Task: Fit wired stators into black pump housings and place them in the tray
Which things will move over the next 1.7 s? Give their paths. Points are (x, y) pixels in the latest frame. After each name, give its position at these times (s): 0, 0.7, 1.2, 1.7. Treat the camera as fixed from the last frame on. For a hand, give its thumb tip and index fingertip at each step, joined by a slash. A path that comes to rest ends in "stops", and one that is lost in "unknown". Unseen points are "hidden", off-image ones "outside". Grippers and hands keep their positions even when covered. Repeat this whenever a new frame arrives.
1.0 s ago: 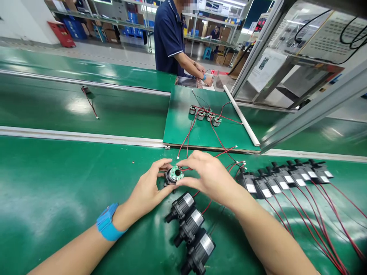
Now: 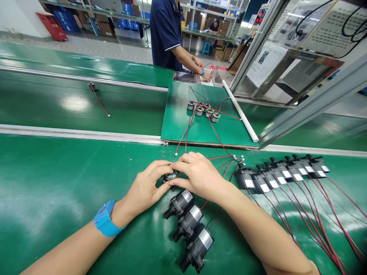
black pump housing: (170, 178) (174, 186) stops
black pump with red wire: (189, 222) (189, 222) (192, 213) (191, 210)
black pump with red wire: (197, 247) (197, 247) (203, 239) (201, 237)
left hand: (171, 180)/(172, 172) (184, 196)/(181, 177) (208, 250)/(210, 215) (205, 244)/(209, 210)
right hand: (168, 185)/(169, 169) (196, 207)/(183, 177) (213, 171)/(211, 168) (212, 173)/(207, 171)

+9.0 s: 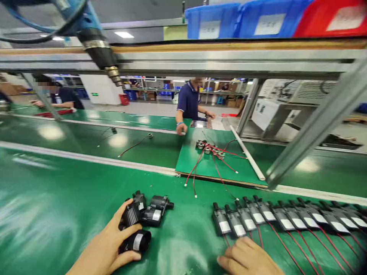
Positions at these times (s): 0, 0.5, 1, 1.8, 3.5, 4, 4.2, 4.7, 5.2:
black pump housing: (136, 241) (156, 222) (174, 204) (179, 220) (201, 210) (196, 204) stops
black pump housing: (151, 216) (151, 216) (151, 216) (151, 216) (151, 216) (160, 208) (162, 210) (170, 216) (174, 221)
wired stator with green board: hidden hidden (197, 141) (184, 222) hidden hidden hidden hidden hidden
wired stator with green board: hidden hidden hidden hidden hidden hidden (215, 150) (211, 152) (180, 214)

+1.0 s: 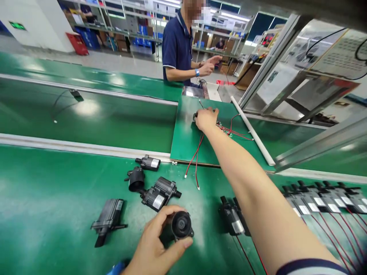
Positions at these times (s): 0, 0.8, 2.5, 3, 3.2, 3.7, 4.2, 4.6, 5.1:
black pump housing: (180, 225) (195, 262) (228, 242) (220, 231) stops
black pump housing: (154, 199) (154, 199) (154, 199) (154, 211) (159, 217) (175, 238) (182, 246) (185, 253) (182, 249)
wired stator with green board: (197, 117) (201, 255) hidden hidden hidden hidden hidden hidden hidden
wired stator with green board: hidden hidden hidden hidden (220, 131) (216, 133) (196, 254) (189, 250) (182, 243)
left hand: (186, 238)/(181, 216) (207, 265)/(202, 240) (196, 219)/(219, 218) (148, 219)/(157, 203) unknown
right hand: (196, 118)/(198, 115) outside/(202, 242) outside (220, 129)/(222, 131) (217, 133)/(223, 130) (217, 137)/(217, 130) outside/(194, 235) outside/(199, 242) (184, 272)/(185, 245)

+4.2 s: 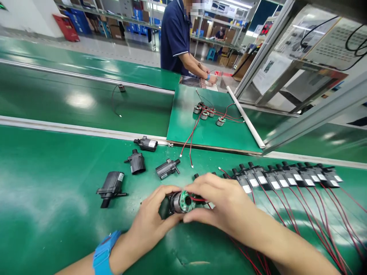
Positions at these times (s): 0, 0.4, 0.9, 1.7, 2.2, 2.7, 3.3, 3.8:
black pump housing: (175, 203) (178, 206) (175, 205) (195, 196) (191, 190) stops
black pump housing: (167, 169) (167, 169) (167, 169) (166, 176) (166, 181) (175, 201) (177, 202) (173, 200)
wired stator with green board: (186, 201) (181, 204) (175, 202) hidden hidden hidden hidden hidden
wired stator with green board: (220, 121) (220, 121) (220, 121) (220, 121) (222, 121) (205, 166) (179, 201) (172, 198)
left hand: (182, 212)/(180, 191) (185, 217)/(175, 187) (174, 214)/(185, 210) (188, 190)/(191, 173) (168, 187)/(158, 165) (180, 208)/(179, 187) (182, 216)/(171, 183) (173, 214)/(181, 206)
right hand: (188, 217)/(185, 189) (174, 231)/(190, 199) (177, 220)/(178, 203) (236, 224)/(237, 222) (230, 121)/(219, 115) (208, 173)/(210, 158) (173, 224)/(193, 203) (174, 220)/(175, 199)

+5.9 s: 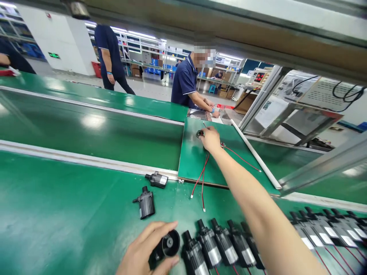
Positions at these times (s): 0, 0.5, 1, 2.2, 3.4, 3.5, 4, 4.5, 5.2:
black pump housing: hidden (174, 253) (175, 254) (179, 263) stops
black pump housing: (146, 203) (146, 203) (146, 203) (146, 203) (155, 257) (156, 262) (152, 266) (150, 269) (154, 268)
wired stator with green board: (201, 134) (181, 247) (179, 251) hidden hidden hidden hidden hidden hidden
wired stator with green board: hidden hidden hidden hidden (193, 172) (178, 225) (157, 264) stops
right hand: (202, 137)/(201, 132) (185, 268)/(181, 236) outside/(177, 235) outside (199, 180)/(195, 162) (188, 232)/(177, 206) outside/(164, 255) outside/(155, 255) outside/(160, 254)

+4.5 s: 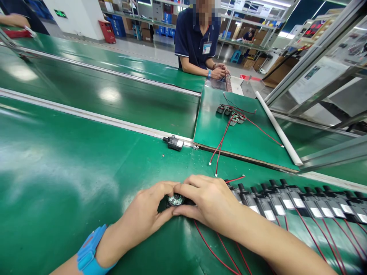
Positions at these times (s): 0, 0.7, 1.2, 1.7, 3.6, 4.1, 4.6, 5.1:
black pump housing: (171, 201) (174, 202) (160, 198) (177, 202) (174, 205) stops
black pump housing: (174, 143) (174, 143) (174, 143) (174, 143) (148, 226) (145, 230) stops
wired stator with green board: hidden hidden hidden hidden hidden (147, 235) (145, 228) (146, 230)
left hand: (175, 205)/(174, 196) (175, 205)/(182, 197) (162, 205)/(169, 203) (170, 198)/(180, 182) (155, 233)/(142, 205) (155, 237)/(141, 208) (152, 236)/(135, 210) (150, 237)/(136, 231)
right hand: (174, 214)/(175, 193) (175, 211)/(178, 194) (198, 208)/(190, 198) (220, 274)/(215, 264) unknown

